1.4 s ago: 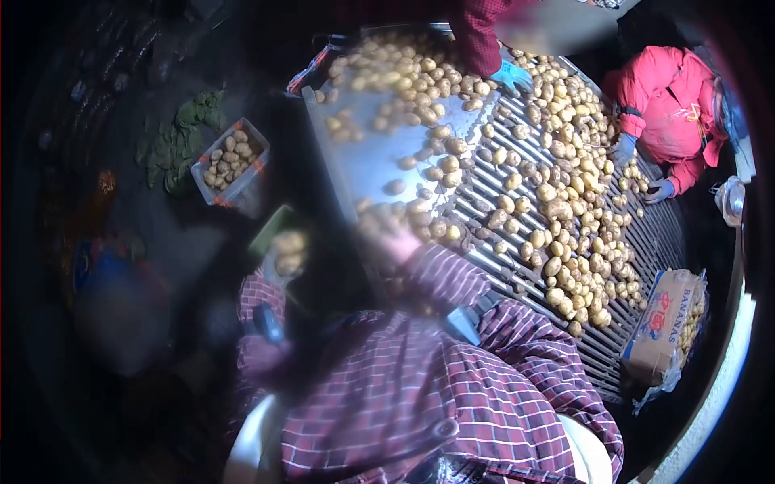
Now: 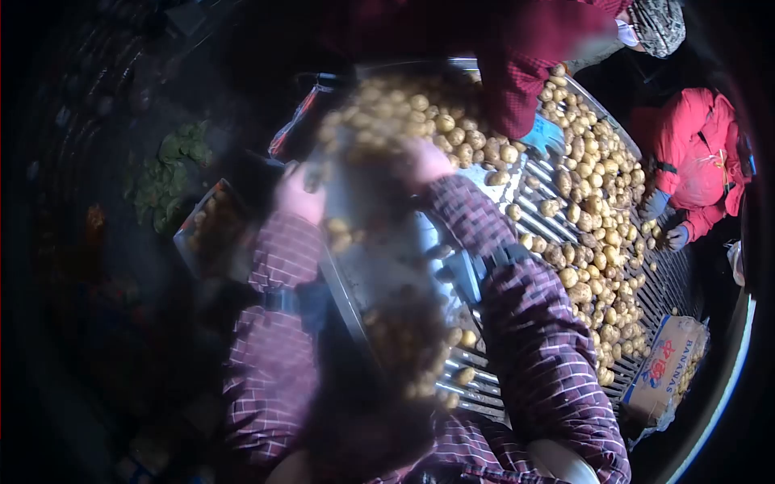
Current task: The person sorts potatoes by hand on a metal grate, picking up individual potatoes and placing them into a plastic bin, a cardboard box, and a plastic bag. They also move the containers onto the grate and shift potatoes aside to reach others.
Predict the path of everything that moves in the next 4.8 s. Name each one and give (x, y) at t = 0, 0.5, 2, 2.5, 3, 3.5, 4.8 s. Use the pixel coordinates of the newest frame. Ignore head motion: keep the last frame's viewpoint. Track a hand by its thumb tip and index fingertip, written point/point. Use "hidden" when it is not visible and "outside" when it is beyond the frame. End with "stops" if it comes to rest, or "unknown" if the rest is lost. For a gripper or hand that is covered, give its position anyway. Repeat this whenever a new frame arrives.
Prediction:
handful of small potatoes: (315, 177) (322, 133) hidden hidden hidden hidden hidden
left hand: (320, 180)/(320, 168) (336, 160)/(334, 140) (188, 240)/(192, 237) (362, 244)/(356, 218) (398, 201)/(391, 170) (406, 216)/(412, 189) (308, 261)/(318, 241)
right hand: (396, 161)/(389, 144) (396, 149)/(395, 131) (411, 255)/(403, 231) (450, 322)/(444, 304) (475, 330)/(476, 316) (467, 262)/(464, 239) (332, 254)/(335, 222)

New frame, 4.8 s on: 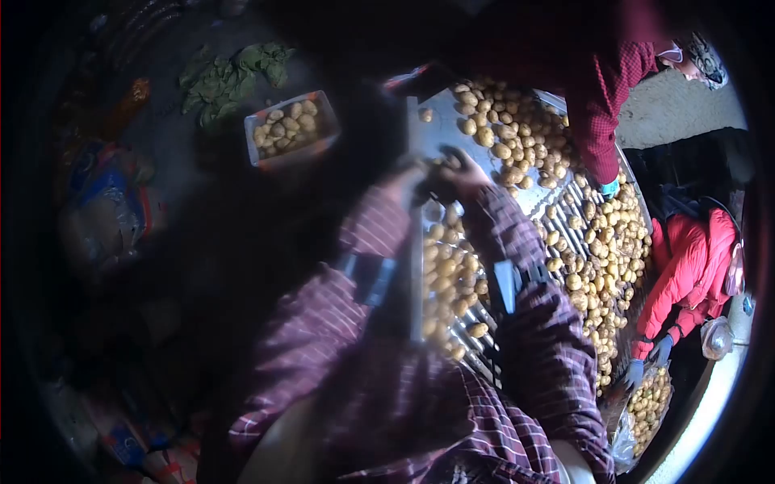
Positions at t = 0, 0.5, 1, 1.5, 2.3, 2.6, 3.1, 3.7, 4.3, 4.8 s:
handful of small potatoes: hidden hidden hidden hidden hidden hidden hidden (497, 246) (397, 185) hidden
left hand: (412, 164)/(414, 158) (273, 176)/(279, 174) (432, 181)/(431, 164) (397, 149)/(404, 127) (518, 284)/(530, 276) (518, 293)/(532, 285) (466, 242)/(467, 236) (506, 235)/(501, 236) (377, 159)/(401, 164) (443, 216)/(448, 147)
right hand: (434, 168)/(438, 148) (495, 236)/(498, 223) (486, 362)/(496, 349) (497, 343)/(511, 329) (495, 345)/(494, 332) (502, 345)/(505, 333) (525, 251)/(527, 239) (552, 296)/(550, 285) (511, 298)/(525, 275) (556, 383)/(585, 365)

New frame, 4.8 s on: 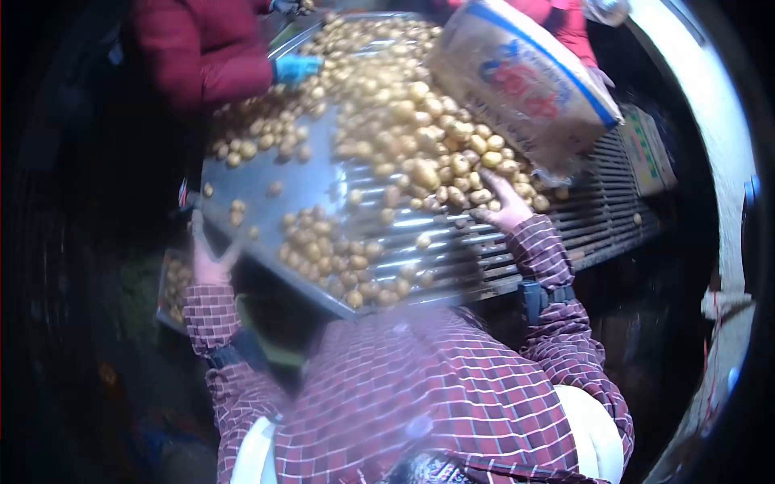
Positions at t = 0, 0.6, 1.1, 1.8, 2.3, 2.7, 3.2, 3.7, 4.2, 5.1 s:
clear plastic bag: (557, 172) (557, 172) (557, 172) (557, 172) (606, 132) (605, 120) (604, 106) (603, 93) (611, 95) (606, 106)
left hand: (237, 243)/(198, 212) (305, 214)/(258, 155) (359, 264)/(337, 233) (361, 252)/(333, 235) (347, 245)/(331, 230) (392, 190)/(372, 178) (472, 182)/(459, 166) (428, 241)/(414, 230) (458, 204)/(447, 197) (569, 120)/(566, 117)
right hand: (473, 214)/(482, 173) (569, 237)/(607, 189) (553, 236)/(566, 211) (553, 230)/(561, 221) (576, 162)/(592, 157) (571, 109)/(586, 106) (558, 131)/(550, 123) (587, 123)/(594, 125) (600, 110)/(599, 106) (611, 94)/(612, 90)

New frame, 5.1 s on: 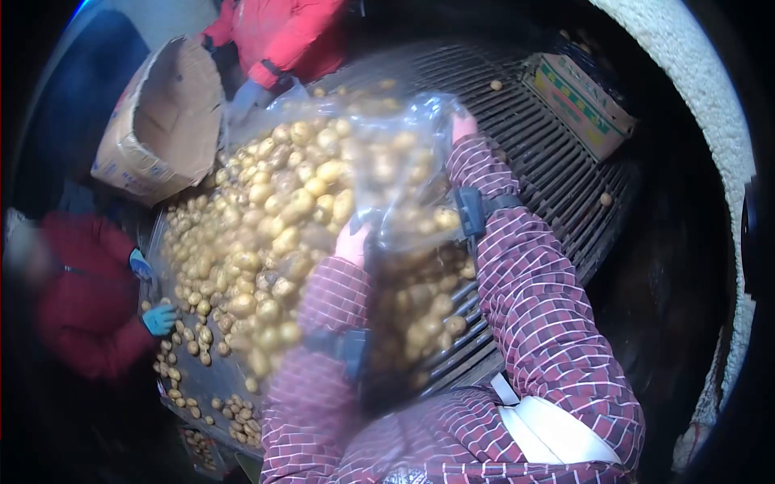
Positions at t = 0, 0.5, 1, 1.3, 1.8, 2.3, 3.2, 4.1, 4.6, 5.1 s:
clear plastic bag: (400, 157) (311, 151) (221, 275) (218, 288) (152, 346) (211, 441) (405, 110) (414, 187) stops
left hand: (374, 215)/(375, 210) (267, 201)/(241, 180) (249, 288)/(219, 258) (218, 265)/(189, 229) (244, 317)/(217, 291) (266, 402)/(258, 385) (305, 410)/(293, 399) (309, 406)/(307, 402) (269, 393)/(250, 376) (196, 411)/(211, 379)
right hand: (441, 109)/(441, 101) (317, 68)/(308, 61) (308, 273)/(299, 227) (243, 258)/(253, 233) (183, 355)/(175, 329) (305, 371)/(265, 297) (409, 147)/(412, 129) (374, 300)/(367, 268) (386, 383)/(383, 348) (427, 389)/(413, 316)

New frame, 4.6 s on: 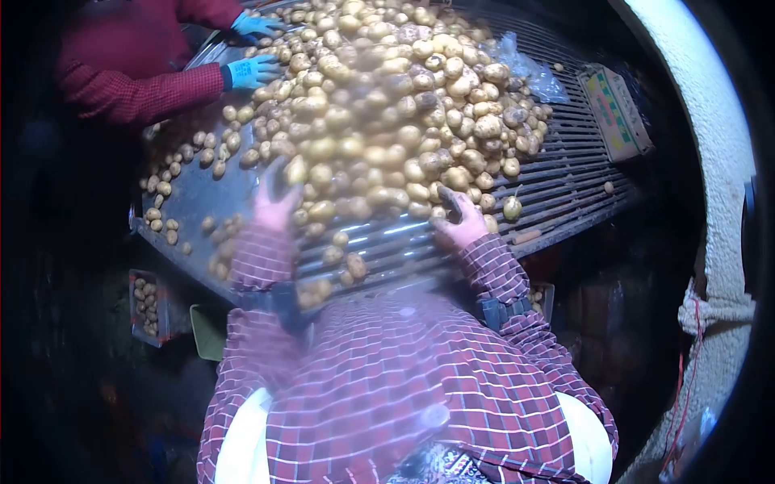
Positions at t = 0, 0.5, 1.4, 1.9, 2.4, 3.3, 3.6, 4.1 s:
handful of large potatoes: hidden hidden hidden hidden (388, 174) (401, 219) (430, 225) (507, 267)
left hand: (297, 190)/(282, 165) (221, 165)/(244, 146) (316, 174)/(293, 157) (291, 201)/(280, 183) (353, 159)/(342, 148) (313, 147)/(313, 128) (354, 113)/(362, 94) (365, 190)/(357, 180)
right hand: (435, 220)/(445, 185) (497, 231)/(530, 147) (340, 156)/(340, 141) (325, 156)/(315, 135) (411, 156)/(378, 154) (416, 198)/(389, 197) (445, 209)/(428, 204) (521, 265)/(514, 264)

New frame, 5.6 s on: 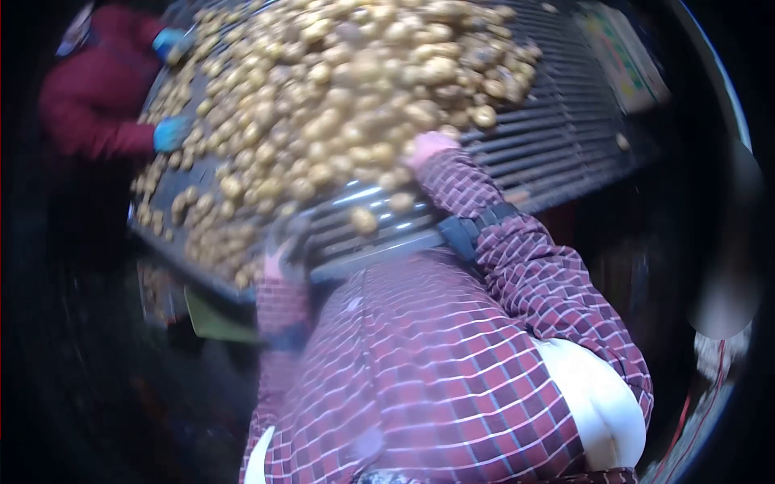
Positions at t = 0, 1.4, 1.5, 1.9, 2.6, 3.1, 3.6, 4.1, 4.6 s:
yellow potatoes: hidden (192, 367) (186, 374) (148, 338) hidden hidden hidden hidden hidden
pair of potatoes: hidden hidden hidden hidden hidden hidden (233, 241) (344, 236) (246, 251)
left hand: (294, 238)/(287, 214) (206, 403)/(206, 396) (196, 385)/(198, 372) (150, 352)/(147, 335) (200, 274)/(187, 262) (203, 273)/(192, 262) (201, 265)/(191, 257) (221, 220)/(209, 207) (232, 245)/(252, 226)
right hand: (410, 163)/(421, 146) (196, 375)/(191, 360) (185, 387)/(171, 375) (196, 338)/(185, 311) (384, 258)/(392, 241) (244, 205)/(242, 189) (237, 244)/(235, 224) (342, 201)/(336, 202) (301, 212)/(303, 190)

